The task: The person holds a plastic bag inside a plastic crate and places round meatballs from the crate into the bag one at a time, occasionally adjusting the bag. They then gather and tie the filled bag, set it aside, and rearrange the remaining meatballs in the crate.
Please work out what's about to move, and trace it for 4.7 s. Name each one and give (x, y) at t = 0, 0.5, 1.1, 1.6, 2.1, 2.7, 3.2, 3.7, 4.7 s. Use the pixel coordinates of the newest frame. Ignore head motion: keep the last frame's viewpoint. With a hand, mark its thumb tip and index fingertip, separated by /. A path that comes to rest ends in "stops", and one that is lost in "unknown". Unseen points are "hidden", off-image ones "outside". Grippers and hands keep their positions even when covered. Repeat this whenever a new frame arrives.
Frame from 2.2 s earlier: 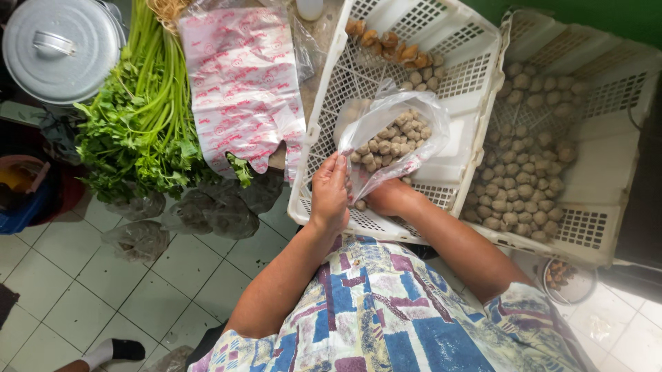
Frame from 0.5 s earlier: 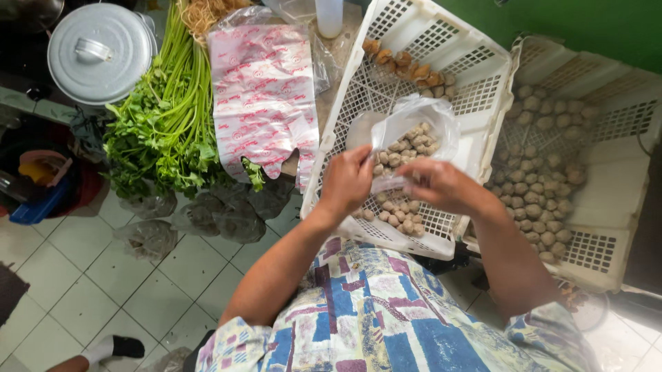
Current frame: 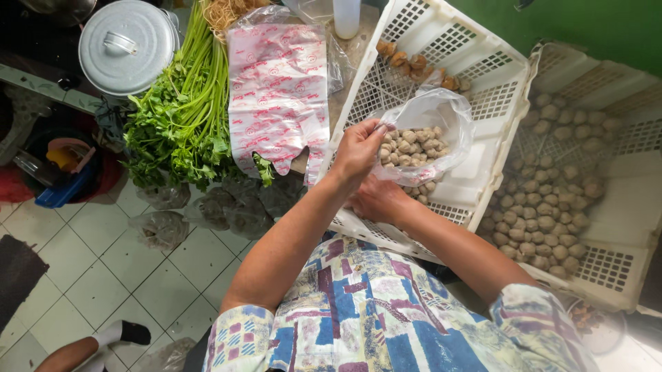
clear plastic bag of meatballs: (420, 141) (413, 151) (411, 157) stops
left hand: (387, 125)/(397, 126) (371, 144)/(384, 143) (363, 164)/(372, 159) (361, 168)/(371, 161) (360, 169)/(370, 162) (361, 170)/(371, 164) (360, 170)/(369, 164) (361, 170)/(372, 164) (366, 163)/(378, 157)
right hand: (348, 204)/(342, 188) (409, 232)/(405, 219) (403, 208)/(400, 203) (408, 209)/(400, 190) (379, 214)/(376, 213) (388, 215)/(379, 208) (372, 207)/(360, 198) (396, 197)/(394, 187) (410, 178)/(407, 172)

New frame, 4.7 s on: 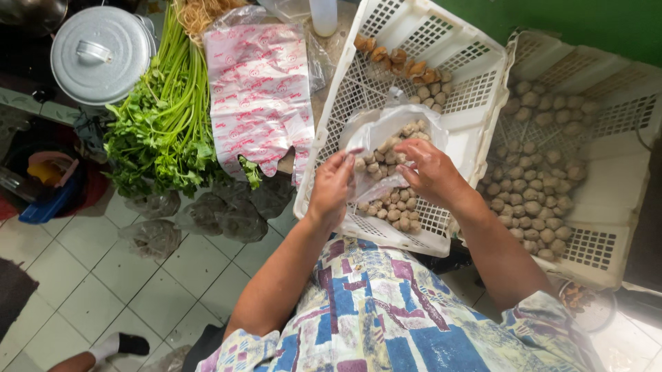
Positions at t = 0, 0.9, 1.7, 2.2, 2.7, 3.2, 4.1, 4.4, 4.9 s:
clear plastic bag of meatballs: (394, 148) (401, 136) (405, 143) (393, 156) (388, 162) (392, 160) (396, 155) stops
left hand: (352, 159)/(364, 152) (356, 133)/(368, 128) (356, 145)/(369, 140) (346, 168)/(358, 165) (360, 184)/(354, 166) (347, 166)/(356, 163) (354, 171)/(364, 166) stops
right hand: (396, 172)/(394, 165) (390, 182)/(383, 162) (387, 218)/(384, 215) (384, 203)/(378, 174) (390, 208)/(390, 206) (393, 217)/(391, 207) (419, 230)/(411, 217) (404, 210)/(398, 192) (403, 222)/(394, 216)

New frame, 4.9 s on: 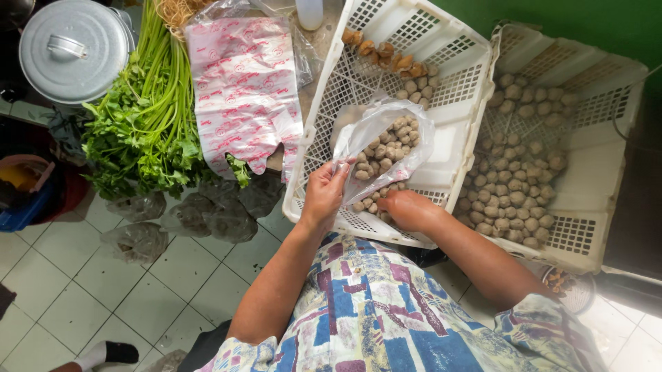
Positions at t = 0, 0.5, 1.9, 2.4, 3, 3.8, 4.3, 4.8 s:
right hand: (395, 215)/(386, 210) (387, 196)/(384, 180) (356, 188)/(344, 178) (388, 198)/(380, 183) (386, 192)/(386, 187) (392, 202)/(385, 194) (381, 212)/(376, 208) (388, 200)/(378, 193)

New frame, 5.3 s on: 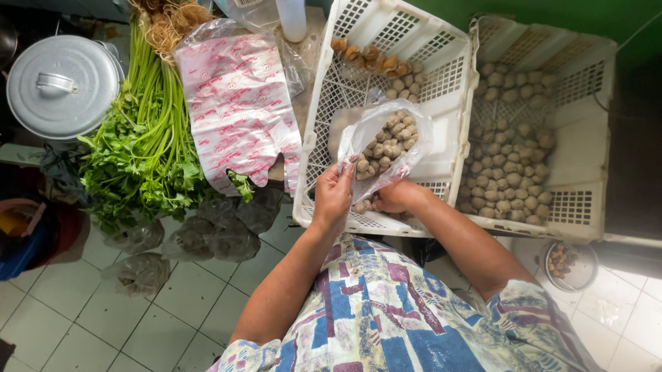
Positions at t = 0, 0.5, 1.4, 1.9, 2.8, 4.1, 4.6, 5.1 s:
clear plastic bag of meatballs: (386, 144) (373, 148) (382, 146) (391, 139) (400, 145) (389, 146) (390, 145) (397, 136)
left hand: (351, 166)/(360, 162) (344, 166)/(351, 171) (344, 163)/(354, 159) (356, 163)/(365, 159) (352, 160)/(361, 151) (353, 167)/(353, 146) (353, 163)/(353, 143) (379, 169)/(352, 136)
right hand: (374, 206)/(375, 198) (373, 200)/(369, 183) (387, 199)/(382, 195) (401, 154)/(393, 139) (409, 194)/(396, 180) (409, 192)/(401, 190) (392, 184)/(384, 182) (394, 187)/(381, 182)

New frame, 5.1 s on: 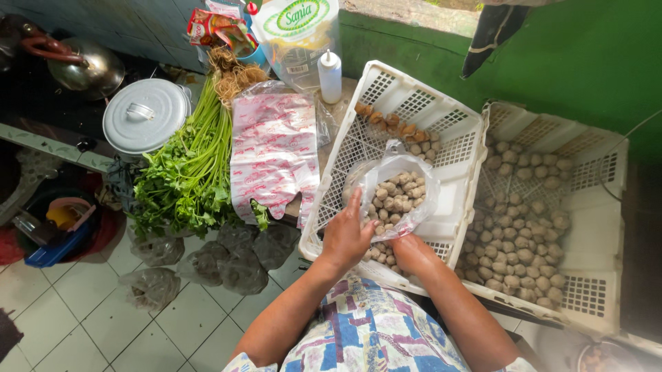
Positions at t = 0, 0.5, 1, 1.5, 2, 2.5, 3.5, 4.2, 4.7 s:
clear plastic bag of meatballs: (395, 196) (391, 200) stops
left hand: (375, 223)/(356, 190) (357, 212)/(361, 209) (353, 218)/(356, 218) (349, 217)/(355, 203) stops
right hand: (394, 245)/(382, 237) (403, 226)/(401, 216) (398, 243)/(393, 242) (392, 248)/(384, 241) (403, 272)/(403, 265) (405, 259)/(405, 250) (405, 233)/(403, 223) (385, 251)/(377, 244) (397, 245)/(394, 225)

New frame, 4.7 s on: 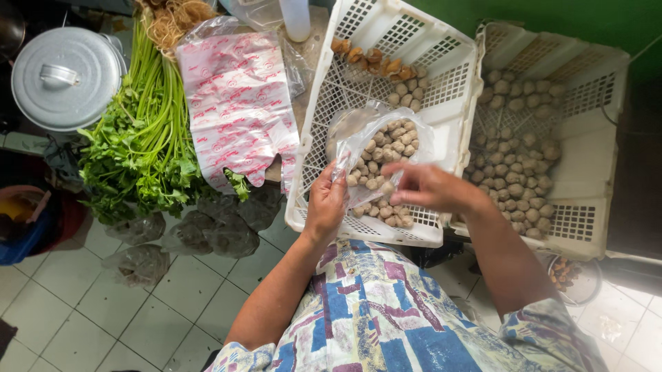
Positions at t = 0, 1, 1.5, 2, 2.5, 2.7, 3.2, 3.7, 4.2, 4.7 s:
clear plastic bag of meatballs: (382, 152) (412, 147) (413, 146) (391, 155) (321, 158) (313, 162) (344, 158) (372, 151) (393, 160) (386, 155)
white plastic squeeze bottle: (296, 18) (296, 18) (296, 18) (296, 18) outside outside outside (392, 169) (446, 157) (437, 152)
left hand: (344, 174)/(350, 156) (378, 110)/(384, 125) (367, 138)/(363, 142) (379, 187)/(362, 158) (366, 197)/(365, 175) (359, 201)/(367, 183) (352, 182)/(337, 152) (353, 194)/(331, 149) (374, 205)/(355, 157) (373, 203)/(355, 155)
right hand: (397, 198)/(391, 176) (464, 124)/(462, 118) (485, 115)/(478, 82) (439, 147)/(442, 133) outside outside outside (379, 189)/(368, 160) (440, 166)/(435, 153) (421, 151)/(426, 151)

